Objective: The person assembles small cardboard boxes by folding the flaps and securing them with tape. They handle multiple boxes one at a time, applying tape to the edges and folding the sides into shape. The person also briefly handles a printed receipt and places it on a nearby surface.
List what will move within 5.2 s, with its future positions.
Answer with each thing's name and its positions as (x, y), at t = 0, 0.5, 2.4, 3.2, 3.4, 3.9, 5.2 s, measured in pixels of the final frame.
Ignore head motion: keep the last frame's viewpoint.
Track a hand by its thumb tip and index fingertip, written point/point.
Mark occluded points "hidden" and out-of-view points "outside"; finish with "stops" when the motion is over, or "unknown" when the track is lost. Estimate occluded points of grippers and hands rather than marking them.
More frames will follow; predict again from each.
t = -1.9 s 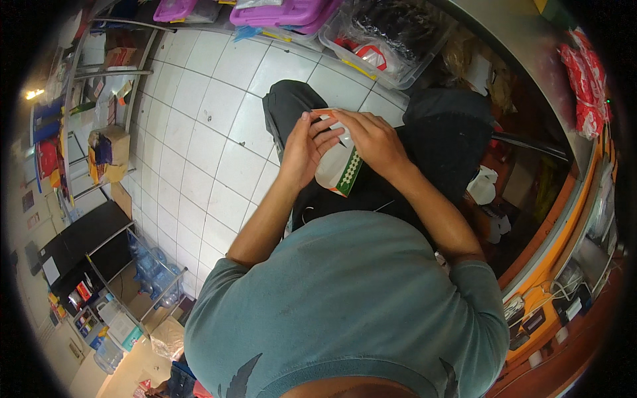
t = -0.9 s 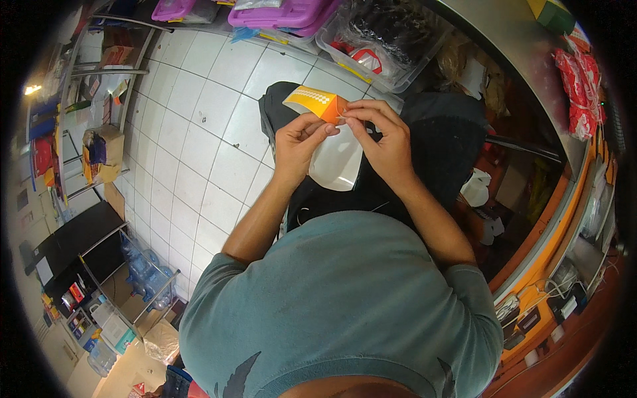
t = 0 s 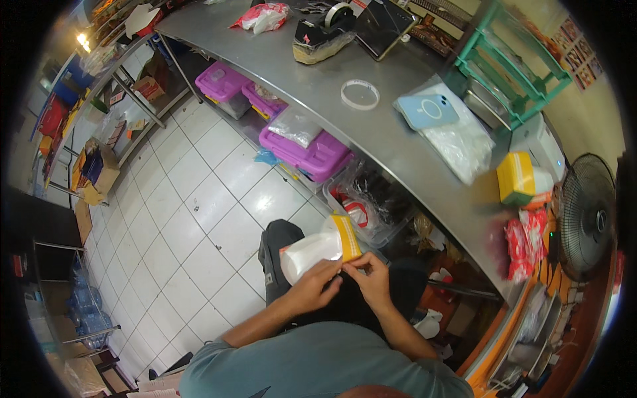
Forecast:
yellow, orange and green paper food box: (320, 249) (322, 197) (519, 194) (515, 217) (488, 202) (272, 154) (269, 133)
stack of nested paper food boxes: (522, 179) (522, 179) (522, 179) (504, 198) (480, 162) (259, 69) (245, 85)
left hand: (341, 283)/(347, 260) (331, 236)/(343, 232) (224, 206)/(230, 205) (253, 191)/(262, 188) (281, 178)/(299, 169) (275, 121)/(289, 124) (251, 138)/(269, 149)
right hand: (344, 266)/(352, 265) (331, 261)/(381, 190) (496, 216)/(501, 218) (481, 241)/(490, 240) (450, 243)/(463, 231) (275, 218)/(269, 188) (230, 145)/(248, 147)

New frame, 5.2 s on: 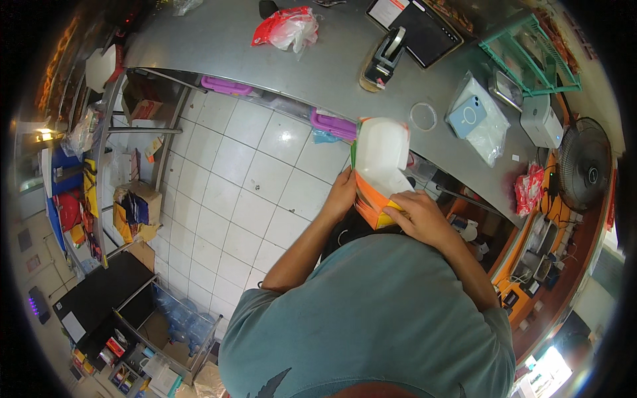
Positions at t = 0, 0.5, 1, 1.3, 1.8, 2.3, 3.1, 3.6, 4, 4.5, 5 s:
yellow, orange and green paper food box: (381, 174) (348, 178) (362, 192) (381, 183) (428, 182) (497, 141) hidden hidden hidden hidden hidden
stack of nested paper food boxes: (376, 167) (343, 173) (360, 185) (380, 174) (442, 179) (503, 140) (505, 129) stops
long printed receipt: hidden hidden hidden hidden (535, 289) (535, 289) (536, 294) (541, 299) (538, 299) (544, 301) (572, 328)
left hand: (356, 168)/(363, 165) (321, 179)/(331, 175) (332, 184)/(346, 182) (366, 178)/(357, 171) (415, 171)/(414, 157) (500, 132)/(492, 118) (496, 137)/(474, 114) (508, 187)/(515, 175) (510, 306)/(513, 308) (513, 292)/(521, 293) (536, 320)/(538, 316)
right hand: (388, 213)/(390, 204) (360, 219)/(362, 210) (370, 229)/(370, 220) (377, 236)/(378, 225) (425, 226)/(418, 211) (528, 294)/(531, 296) (542, 297)/(543, 299) (546, 306)/(548, 305) (534, 309)/(534, 309) (551, 310)/(551, 312) (579, 327)/(577, 327)

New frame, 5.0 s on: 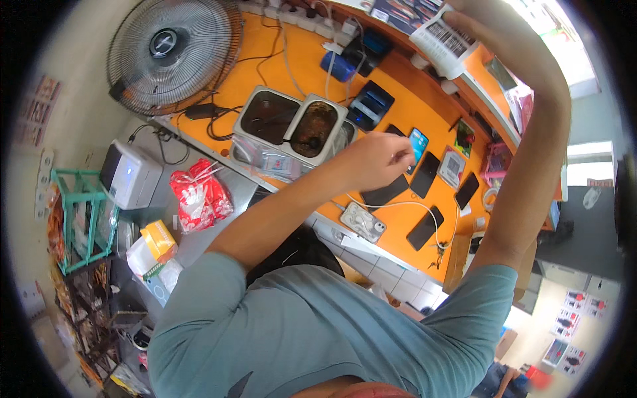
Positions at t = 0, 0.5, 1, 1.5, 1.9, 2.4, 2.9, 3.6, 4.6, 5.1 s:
long printed receipt: (445, 42) (103, 293) outside outside outside outside outside outside stops
left hand: (403, 158)/(400, 141) (137, 318)/(120, 300) outside outside outside outside outside outside stops
right hand: (442, 17)/(443, 21) (69, 313)/(69, 299) outside outside outside outside outside unknown

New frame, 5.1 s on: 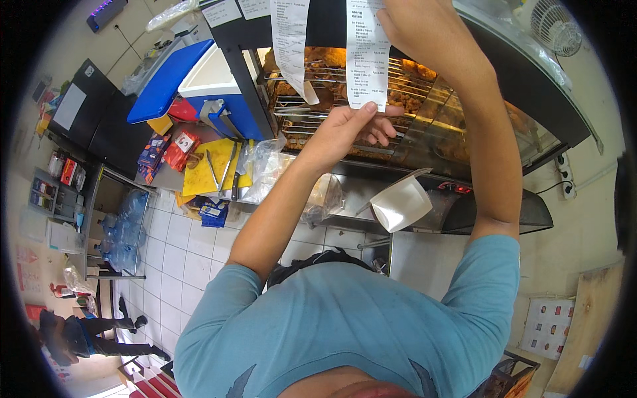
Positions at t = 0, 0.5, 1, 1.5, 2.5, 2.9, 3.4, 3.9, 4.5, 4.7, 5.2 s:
long printed receipt: (368, 50) (357, 38) (359, 34) (367, 6) hidden hidden hidden hidden hidden hidden hidden
left hand: (374, 104)/(394, 114) (370, 93)/(392, 106) (367, 81)/(394, 96) (379, 122)/(396, 130) (248, 389)/(250, 383) outside (308, 378)/(307, 371) outside outside outside outside
right hand: (388, 4)/outside (376, 6)/outside (375, 5)/outside outside (248, 294)/(253, 288) (198, 334)/(197, 327) outside outside outside outside outside

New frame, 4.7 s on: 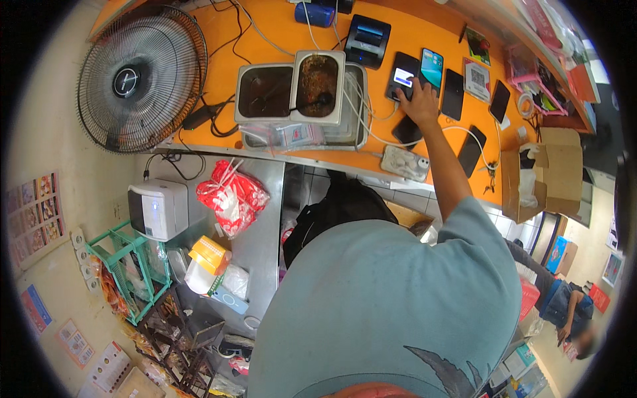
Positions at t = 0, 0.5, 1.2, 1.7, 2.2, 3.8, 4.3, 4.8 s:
left hand: (277, 269)/(277, 266) (285, 261)/(284, 256) (376, 66)/(368, 49) (378, 73)/(366, 57) (400, 162)/(409, 134) (294, 237)/(303, 204) (303, 263)/(323, 241) (331, 249)/(333, 241)
right hand: (399, 92)/(411, 79) (405, 60)/(415, 52) (362, 42)/(368, 24) (371, 16)/(368, 18) outside (455, 143)/(462, 133) (363, 276)/(365, 279) (346, 270)/(345, 272)

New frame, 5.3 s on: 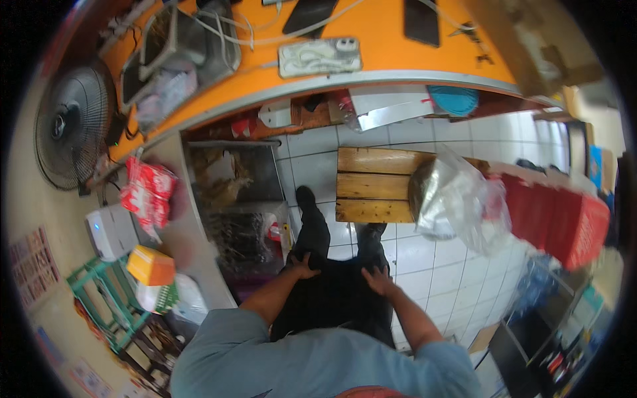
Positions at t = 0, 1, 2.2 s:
right hand: (363, 271)/(368, 268) (369, 287)/(368, 283) (370, 280)/(370, 275)

